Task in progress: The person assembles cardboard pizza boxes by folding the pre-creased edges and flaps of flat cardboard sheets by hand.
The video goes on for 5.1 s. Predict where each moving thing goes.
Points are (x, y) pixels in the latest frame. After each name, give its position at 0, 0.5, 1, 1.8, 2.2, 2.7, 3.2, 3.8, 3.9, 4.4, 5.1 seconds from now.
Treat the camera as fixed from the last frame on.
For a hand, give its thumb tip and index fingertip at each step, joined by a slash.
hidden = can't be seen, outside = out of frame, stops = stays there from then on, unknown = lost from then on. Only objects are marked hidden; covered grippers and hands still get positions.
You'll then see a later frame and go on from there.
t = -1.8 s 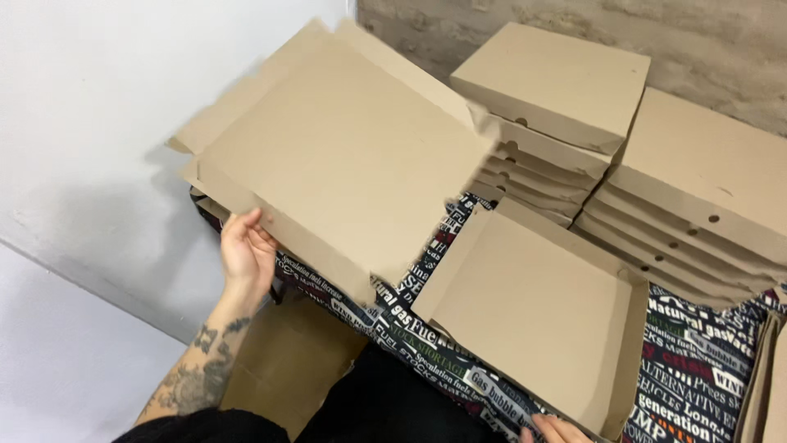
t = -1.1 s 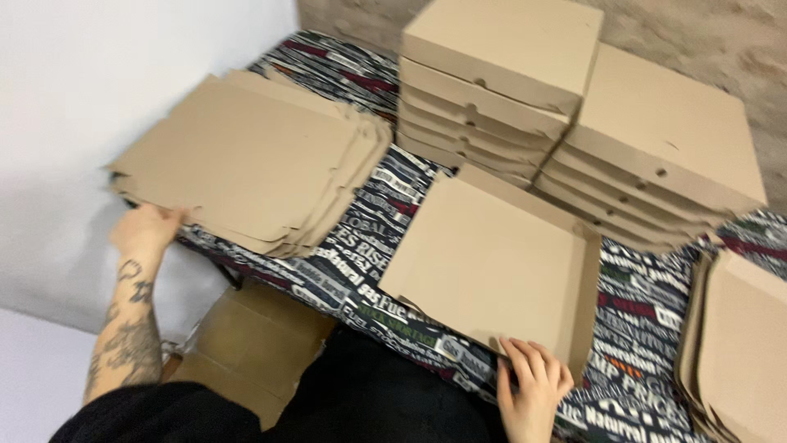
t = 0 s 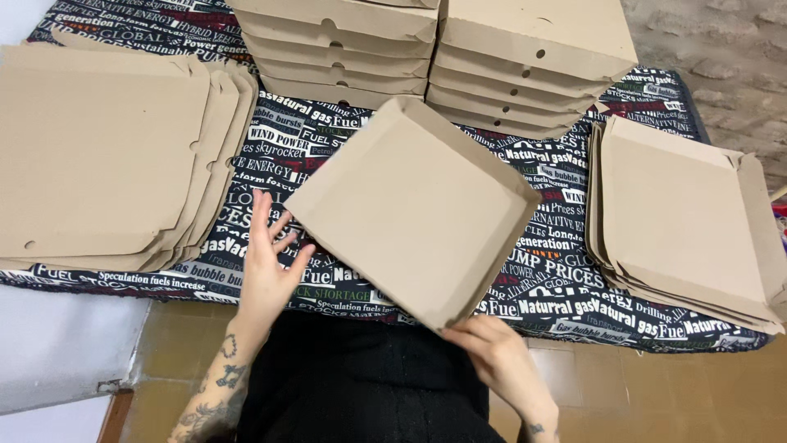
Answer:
cardboard pizza box base: (412, 209) (404, 221) (438, 206) (427, 192) (421, 205) (464, 209) (447, 201) (458, 216) (471, 229) (555, 229) (702, 219)
left hand: (315, 248)/(265, 195) (391, 360)/(383, 339) (360, 281)/(360, 273) (329, 241)/(331, 239) (288, 237)/(291, 226) (371, 295)/(377, 281) (356, 274)/(354, 270) (381, 273)/(383, 224) (395, 296)/(396, 243) (424, 344)/(436, 280) (361, 277)/(366, 248)
right hand: (464, 348)/(441, 333) (388, 345)/(398, 327) (443, 296)/(439, 292) (458, 279)/(438, 263) (503, 303)/(486, 300) (411, 298)/(411, 296) (382, 285)/(379, 279) (462, 335)/(435, 340) (485, 332)/(460, 330) (578, 330)/(602, 348) (691, 282)/(769, 314)

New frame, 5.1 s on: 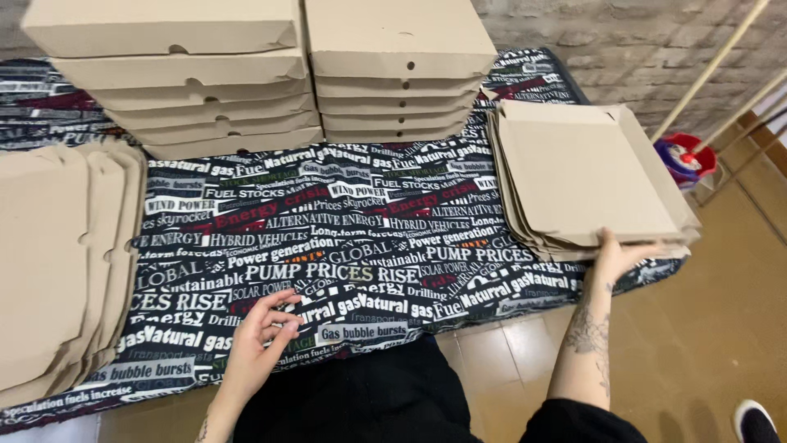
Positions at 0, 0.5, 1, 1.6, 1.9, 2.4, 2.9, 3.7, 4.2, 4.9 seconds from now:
cardboard pizza box base: (590, 175) (557, 186) stops
cardboard pizza box lid: (166, 22) (166, 22) (166, 22) outside (61, 76) (250, 267) (320, 254) (359, 170) (309, 294) (360, 253)
left hand: (294, 323)/(294, 292) (131, 116)/(139, 102) (107, 62)/(113, 51) (110, 57)/(111, 71) (71, 164)/(71, 163) (184, 384)/(191, 354) (288, 363)/(297, 378) (271, 327)/(294, 298) (179, 309)/(121, 287) (297, 304)/(301, 276)
right hand: (601, 230)/(666, 240) (487, 262)/(540, 241) (498, 264)/(532, 247) (499, 262)/(518, 254) (502, 263)/(518, 254) (404, 299)/(384, 271) (438, 269)/(437, 241) (438, 272)/(488, 211) (442, 261)/(495, 226) (402, 306)/(390, 295)

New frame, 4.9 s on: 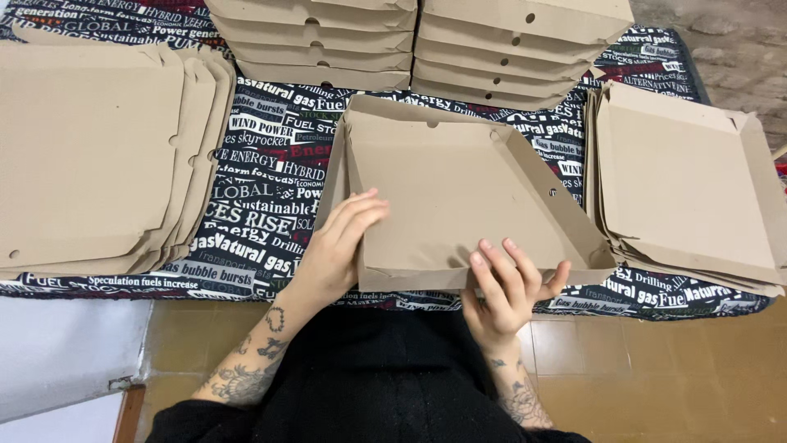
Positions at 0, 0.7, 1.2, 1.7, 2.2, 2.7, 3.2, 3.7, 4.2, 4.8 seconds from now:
cardboard pizza box lid: (457, 203) (449, 198) (459, 206) (432, 252) (440, 199) (452, 209) (456, 208) (489, 238) (458, 249) (437, 203)
left hand: (375, 241)/(389, 213) (379, 277)/(371, 272) (404, 314)/(395, 310) (265, 249)/(307, 244) (336, 259)/(339, 254) (399, 312)/(399, 294) (403, 311)/(394, 309) (395, 307)/(395, 295) (293, 233)/(281, 239) (375, 278)/(382, 287)
right hand: (476, 268)/(470, 253) (468, 267)/(449, 244) (436, 288)/(433, 293) (522, 353)/(542, 359) (481, 262)/(561, 275) (452, 290)/(437, 270) (450, 286)/(450, 265) (516, 309)/(508, 316) (606, 339)/(603, 323) (449, 285)/(434, 268)

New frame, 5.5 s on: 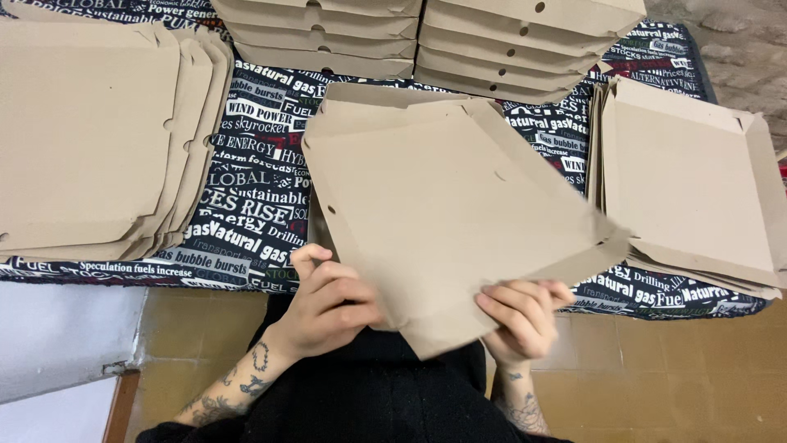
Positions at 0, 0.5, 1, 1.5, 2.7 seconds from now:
cardboard pizza box lid: (449, 221) (432, 254) (439, 201) (446, 223) (370, 132)
left hand: (364, 290)/(378, 313) (267, 242)/(255, 240) (363, 289)/(371, 284) (338, 306)/(339, 314) (296, 252)/(287, 236)
right hand: (474, 303)/(477, 301) (573, 331)/(583, 312) (462, 275)/(460, 267) (500, 284)/(491, 302) (510, 296)/(540, 326)

